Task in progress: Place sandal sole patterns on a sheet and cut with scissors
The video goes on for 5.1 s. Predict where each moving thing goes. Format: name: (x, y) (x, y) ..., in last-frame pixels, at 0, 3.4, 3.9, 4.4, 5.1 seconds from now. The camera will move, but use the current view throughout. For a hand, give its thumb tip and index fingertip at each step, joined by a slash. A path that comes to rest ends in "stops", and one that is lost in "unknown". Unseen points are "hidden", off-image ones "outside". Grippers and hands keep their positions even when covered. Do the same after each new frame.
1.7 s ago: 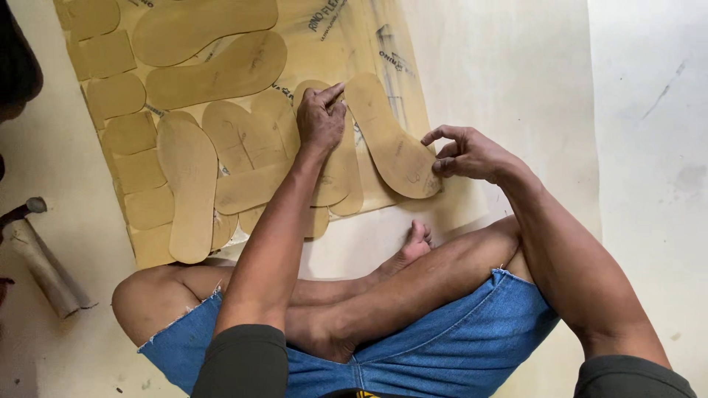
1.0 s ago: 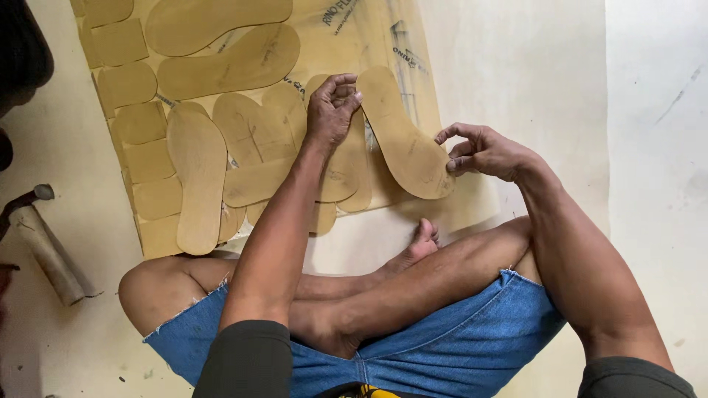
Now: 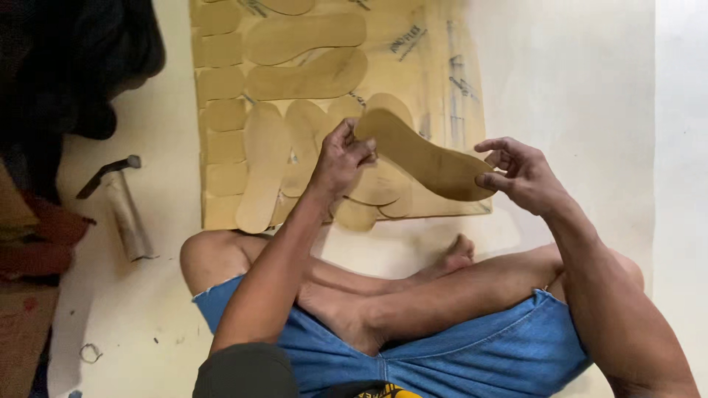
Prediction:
tan sole pattern with pen marks: (426, 161) (252, 290) stops
right hand: (480, 180)/(478, 154) (331, 216)/(341, 212) (329, 241)/(331, 239) (292, 285)/(287, 276) outside/(237, 358)

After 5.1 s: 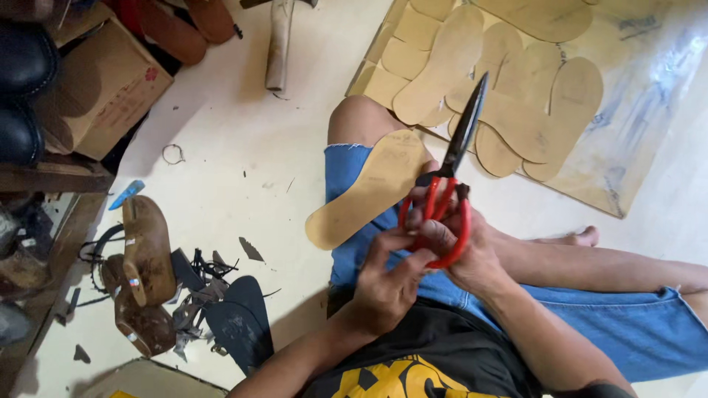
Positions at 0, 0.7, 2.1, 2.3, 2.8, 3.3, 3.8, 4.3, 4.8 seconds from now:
tan sole pattern with pen marks: (371, 190) (341, 157) (332, 172) (330, 173) (333, 180) (362, 164) stops
tan sole pattern with glossy side: (440, 64) (440, 64) (440, 64) (440, 64) (440, 64) (440, 64) (440, 64) (472, 44) (390, 82)
red-handled scissors: (447, 179) (374, 258) (319, 231) (320, 233) (324, 227) (375, 215) (549, 157) (566, 147) (503, 179)
small tan heel piece: hidden hidden hidden hidden hidden (283, 223) (380, 265) stops
left hand: (416, 259)/(427, 248) (298, 179)/(288, 158) (282, 197)/(272, 172) (282, 196)/(272, 171) (293, 204)/(279, 178) (297, 224)/(281, 207) (417, 142)/(415, 115) (447, 103)/(456, 66) (348, 124)/(344, 88)
right hand: (429, 226)/(417, 191) (378, 256)/(364, 287) (314, 259)/(317, 263) (316, 262)/(323, 275) (316, 250)/(321, 256) (353, 249)/(356, 255) (502, 172)/(496, 177) (506, 164)/(499, 169) (466, 200)/(463, 200)

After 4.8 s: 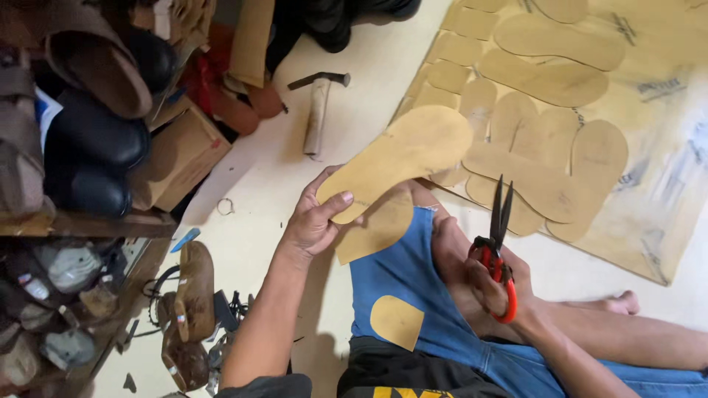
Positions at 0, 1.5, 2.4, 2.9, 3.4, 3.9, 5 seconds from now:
tan sole pattern with glossy side: (396, 158) (323, 199) (383, 249) (382, 250) (348, 242) (336, 197) (377, 229)
red-handled scissors: (494, 249) (416, 279) (416, 279) (416, 279) (416, 286) (446, 308) (387, 305)
small tan heel piece: (396, 322) (396, 322) (333, 275) (330, 278) (300, 270) (290, 233) (331, 264)
left hand: (353, 198)/(352, 168) (250, 234)/(257, 208) (290, 273)/(314, 245) (287, 275)/(314, 251) (290, 274)/(290, 244) (284, 238)/(274, 212) (328, 262)/(319, 239)
right hand: (470, 263)/(468, 263) (422, 311)/(429, 299) (336, 294)/(321, 270) (326, 296)/(321, 278) (414, 288)/(427, 277) (437, 333)/(458, 325) (372, 318)/(377, 319)

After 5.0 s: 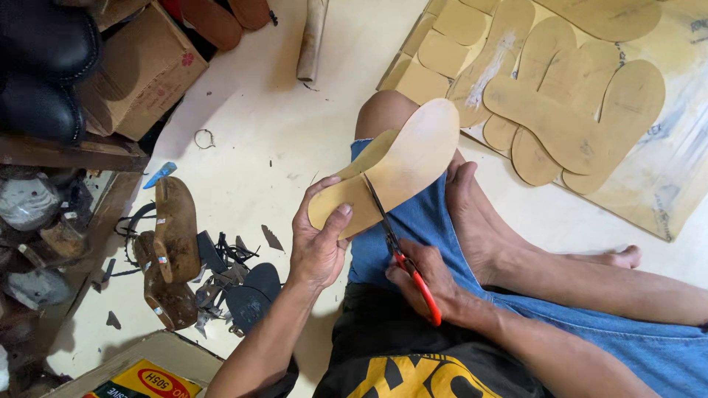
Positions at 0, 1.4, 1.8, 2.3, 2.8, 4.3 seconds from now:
tan sole pattern with pen marks: (373, 153) (373, 153) (380, 174) (628, 124) outside outside
tan sole pattern with glossy side: (400, 171) (418, 173) (413, 162) (593, 153) (643, 204) (566, 274)
red-handled scissors: (399, 254) (432, 279) stops
small tan heel piece: (343, 209) (327, 195) (343, 196) (513, 225) stops
left hand: (345, 208)/(333, 180) (313, 186)/(316, 175) (323, 190)/(328, 174) (472, 236)/(429, 179) outside/(642, 122) (652, 195)/(640, 184)
right hand: (389, 269)/(393, 269) (432, 251)/(420, 200) (398, 202)/(385, 145) (584, 163)/(583, 123) (699, 144)/(646, 148) outside

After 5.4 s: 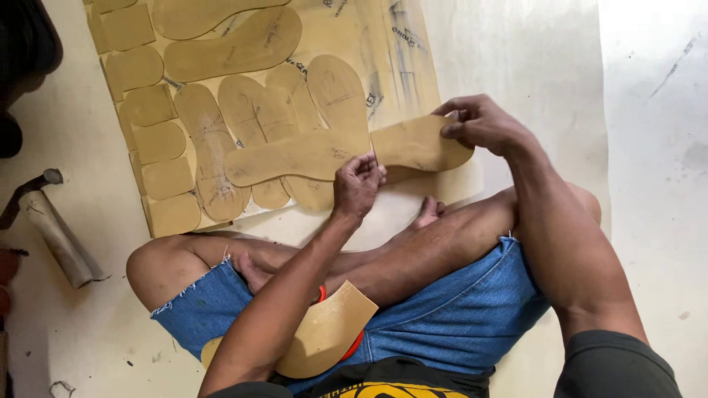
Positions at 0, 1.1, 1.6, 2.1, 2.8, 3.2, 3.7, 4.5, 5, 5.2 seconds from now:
tan sole pattern with pen marks: (421, 144) (396, 134) (398, 132) (389, 119) (312, 180) (298, 178) stops
full-length tan sole pattern: (293, 158) (287, 159) (295, 156) (250, 117) (217, 145) stops
small tan heel piece: (211, 352) (211, 352) (211, 352) (211, 352) (211, 352) (212, 364) (321, 264) (324, 257) (298, 232) (294, 226)
small tan heel piece: hidden hidden hidden hidden hidden (222, 349) (313, 261) (323, 256) (309, 251) (311, 247)
left hand: (381, 166)/(373, 150) (351, 177)/(328, 125) (318, 182)/(310, 122) (241, 104)/(236, 95) (243, 371)/(214, 300) (240, 376)/(208, 325) (299, 259)/(309, 220) (317, 249)/(317, 216) (311, 248)/(297, 208) (304, 245)/(309, 223)
right hand: (447, 132)/(440, 113) (416, 150)/(416, 131) (417, 145)/(418, 128) (408, 133)/(407, 114) (341, 177)/(335, 147) (320, 195)/(313, 177) (327, 299)/(304, 223) (336, 298)/(313, 220) (323, 255)/(306, 235) (318, 249)/(302, 229)

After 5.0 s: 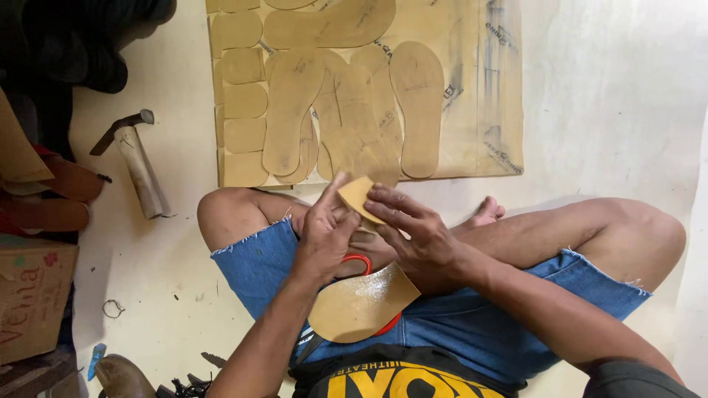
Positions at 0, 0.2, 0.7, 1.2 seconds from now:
small tan heel piece: (361, 198) (357, 192) (360, 198) (380, 196)
left hand: (362, 220)/(354, 181) (354, 216)/(362, 197) (372, 223)/(373, 233) (373, 221)/(378, 237)
right hand: (376, 226)/(364, 204) (372, 220)/(362, 197) (382, 218)/(371, 206) (399, 184)/(394, 200)

